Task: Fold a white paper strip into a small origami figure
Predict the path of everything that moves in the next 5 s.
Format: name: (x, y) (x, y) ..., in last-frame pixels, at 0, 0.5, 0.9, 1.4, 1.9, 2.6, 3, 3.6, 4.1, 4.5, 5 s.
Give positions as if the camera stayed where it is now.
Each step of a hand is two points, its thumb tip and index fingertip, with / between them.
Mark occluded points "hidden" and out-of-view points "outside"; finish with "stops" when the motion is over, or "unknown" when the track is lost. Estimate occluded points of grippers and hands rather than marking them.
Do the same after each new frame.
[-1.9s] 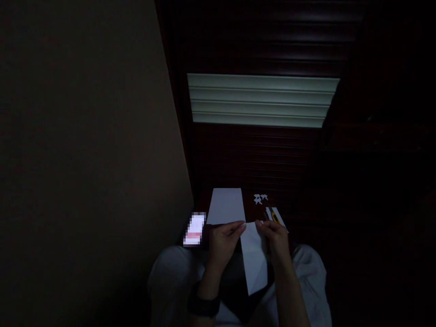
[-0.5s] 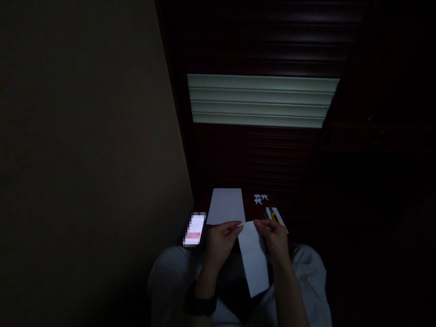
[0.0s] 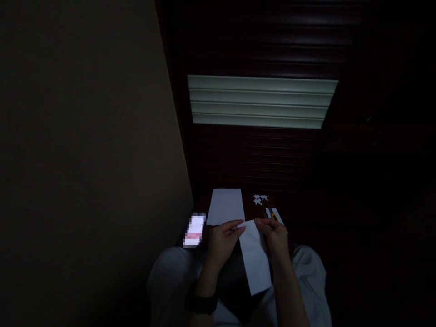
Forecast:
white creased paper strip: (255, 255) (250, 247) (252, 248) (254, 252) (251, 252) (249, 248) (248, 241) (250, 233) (245, 231) (249, 227) (250, 221)
left hand: (244, 228)/(243, 221) (239, 224)/(238, 217) (239, 225)/(238, 218) (242, 228)/(241, 221) (240, 228)/(239, 220) (238, 226)/(237, 219) (233, 220)/(232, 214) (234, 221)/(235, 218) (233, 223)/(234, 222) (237, 224)/(238, 222) (237, 222)/(239, 215)
right hand: (259, 221)/(257, 222) (253, 224)/(252, 225) (255, 223)/(253, 229) (257, 221)/(254, 226) (256, 221)/(253, 223) (255, 223)/(252, 226) (253, 223)/(252, 230) (259, 221)/(256, 226) (255, 222)/(254, 227) (260, 221)/(257, 225) (262, 218)/(258, 222)

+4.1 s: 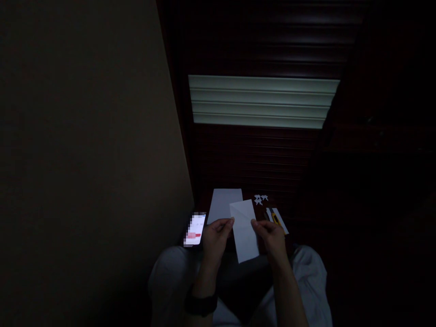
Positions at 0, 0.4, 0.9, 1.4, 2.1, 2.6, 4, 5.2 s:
white creased paper strip: (245, 231) (249, 226) (250, 221) (242, 219) (241, 216) (243, 214) (239, 215) (239, 214)
left hand: (233, 222)/(234, 221) (237, 223)/(238, 222) (237, 222)/(239, 214) (232, 220)/(232, 211) (233, 219)/(229, 210) (236, 218)/(232, 207) (231, 219)/(227, 210) (231, 218)/(228, 208)
right hand: (255, 222)/(254, 227) (260, 220)/(257, 225) (262, 218)/(258, 222) (254, 219)/(249, 221) (251, 219)/(248, 222) (253, 217)/(250, 220) (249, 221)/(246, 226) (247, 221)/(244, 227)

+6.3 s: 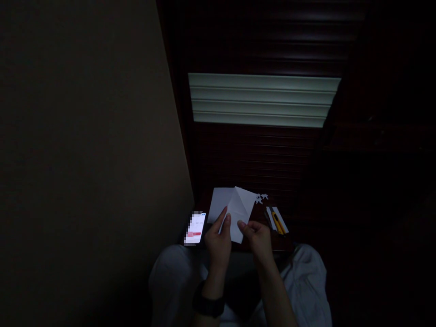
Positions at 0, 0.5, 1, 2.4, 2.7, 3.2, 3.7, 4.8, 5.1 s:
white creased paper strip: (238, 214) (235, 215) (235, 213) (232, 211) (231, 211) (239, 214) (236, 220) (236, 234) (241, 234)
left hand: (229, 218)/(226, 209) (226, 218)/(222, 209) (226, 218)/(222, 209) (223, 215)/(219, 207) (222, 216)/(218, 208) (229, 218)/(225, 209) (236, 222)/(233, 216) (232, 219)/(226, 209) (237, 234)/(244, 228)
right hand: (243, 223)/(242, 231) (239, 226)/(241, 238) (237, 230)/(237, 236) (235, 229)/(236, 240) (234, 233)/(237, 244) (248, 219)/(245, 222) (250, 222)/(247, 223) (250, 234)/(240, 229) unknown

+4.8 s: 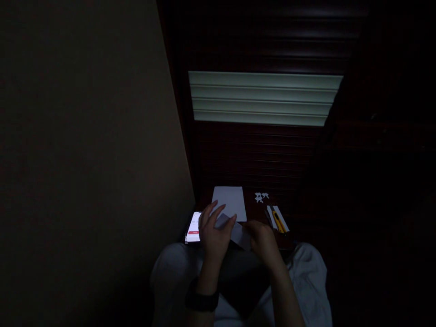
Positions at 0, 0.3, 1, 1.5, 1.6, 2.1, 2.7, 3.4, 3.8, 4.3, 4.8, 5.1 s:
white creased paper strip: (236, 233) (241, 233) (242, 236) (241, 234) (240, 233) (246, 243) (252, 245) (249, 236) (248, 244) (246, 247) (239, 221) (247, 217)
left hand: (233, 218)/(227, 207) (238, 233)/(245, 227) (240, 232)/(240, 232) (237, 232)/(237, 233) (237, 230)/(237, 231) (244, 233)/(248, 237) (242, 238)/(246, 240) (248, 232)/(249, 225) (245, 234)/(247, 234) (245, 237)/(246, 236) (230, 219)/(229, 215) (237, 221)/(232, 209)

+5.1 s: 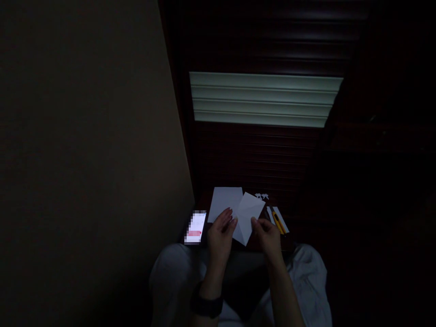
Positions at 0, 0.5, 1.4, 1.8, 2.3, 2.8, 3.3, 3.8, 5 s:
white creased paper strip: (247, 218) (246, 217) (247, 224) (247, 232) (246, 244) (248, 252) (252, 259) (248, 259) (242, 241)
left hand: (237, 221)/(232, 210) (249, 238)/(239, 209) (239, 224)/(238, 224) (240, 226)/(240, 226) (240, 228)/(243, 230) (242, 234)/(245, 230) (245, 240)/(248, 233) (240, 234)/(243, 227) (240, 225)/(239, 221)
right hand: (255, 220)/(253, 227) (253, 221)/(251, 226) (257, 225)/(255, 223) (257, 226)/(254, 225) (255, 232)/(252, 232) (256, 235)/(252, 233) (256, 239)/(252, 233) (257, 238)/(253, 236) (251, 233)/(250, 219)

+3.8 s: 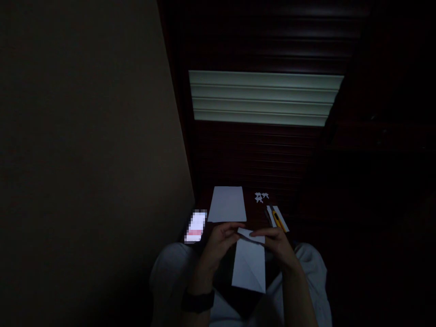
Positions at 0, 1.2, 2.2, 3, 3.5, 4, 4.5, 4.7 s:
white creased paper strip: (249, 259) (243, 240) (244, 243) (242, 243) (242, 244) (242, 241) (243, 237) (241, 233)
left hand: (241, 234)/(244, 226) (241, 224)/(239, 220) (244, 231)/(243, 224) (243, 227)/(243, 223) (245, 229)/(245, 224) (246, 229)/(244, 222) (243, 225)/(242, 221) (240, 222)/(238, 218)
right hand: (258, 238)/(254, 235) (252, 232)/(250, 218) (252, 230)/(250, 216) (252, 231)/(250, 216) (255, 230)/(250, 224) (255, 228)/(251, 223) (253, 233)/(251, 220) (251, 238)/(253, 214)

